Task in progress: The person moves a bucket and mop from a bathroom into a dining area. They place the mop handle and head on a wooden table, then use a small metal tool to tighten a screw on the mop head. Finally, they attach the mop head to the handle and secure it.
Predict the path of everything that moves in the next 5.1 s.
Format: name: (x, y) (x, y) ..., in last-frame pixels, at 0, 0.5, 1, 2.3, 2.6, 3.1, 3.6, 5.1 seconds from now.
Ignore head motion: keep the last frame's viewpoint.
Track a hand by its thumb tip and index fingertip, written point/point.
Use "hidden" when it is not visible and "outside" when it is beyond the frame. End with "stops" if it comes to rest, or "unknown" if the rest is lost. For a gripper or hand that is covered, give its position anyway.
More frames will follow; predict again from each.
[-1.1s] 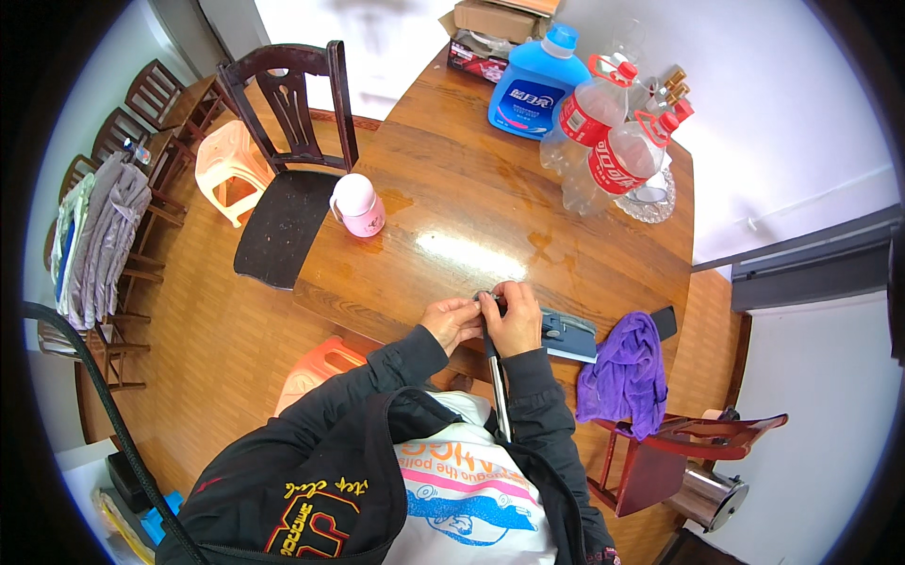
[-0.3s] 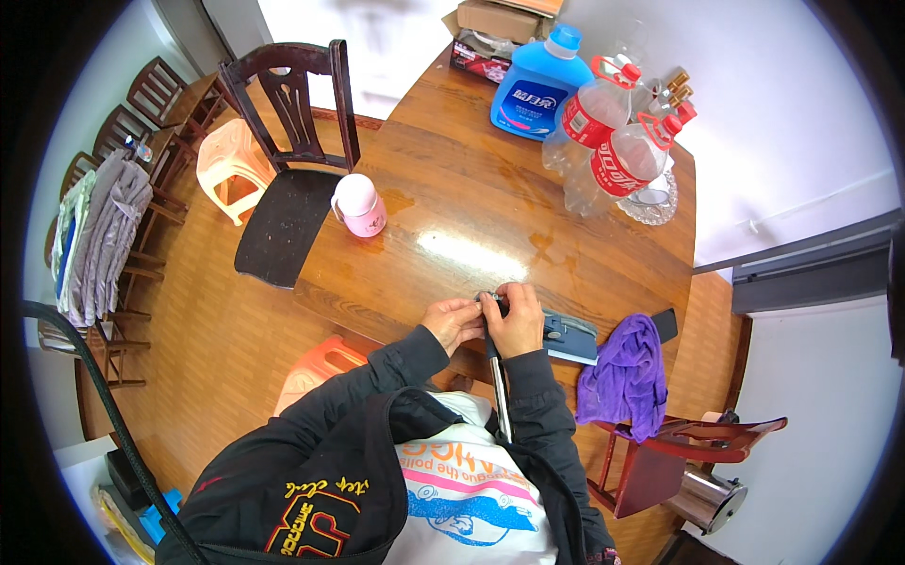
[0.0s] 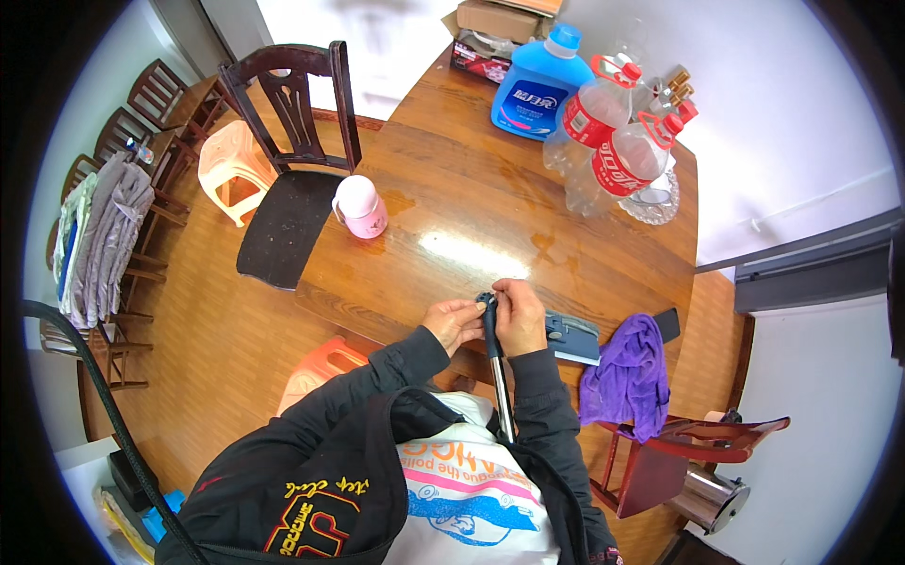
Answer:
small metal tool: hidden (507, 297) hidden (484, 291) (494, 296) (495, 296) (494, 295) (514, 292)

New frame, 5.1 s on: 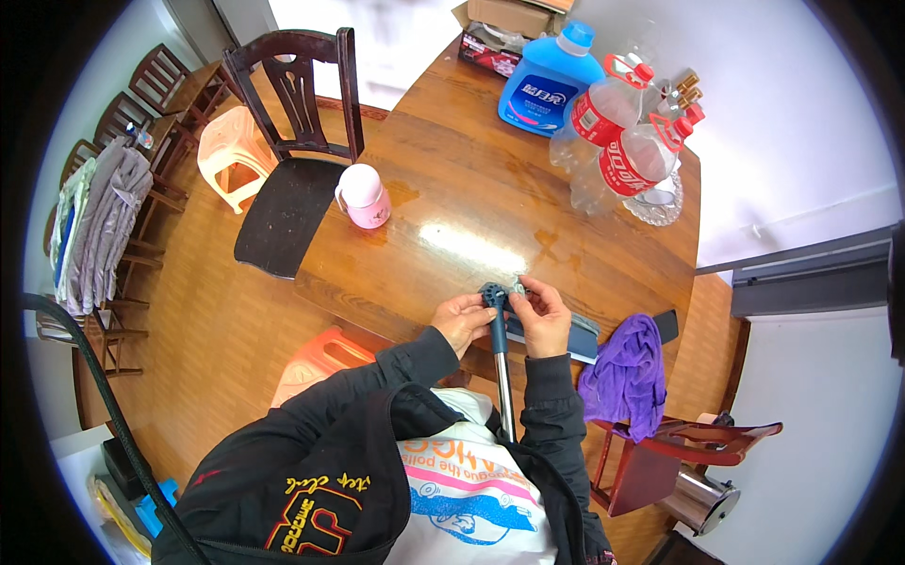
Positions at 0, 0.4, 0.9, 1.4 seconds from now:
small metal tool: (518, 288) (501, 293) stops
right hand: (514, 297)/(521, 282) (501, 304)/(507, 283) stops

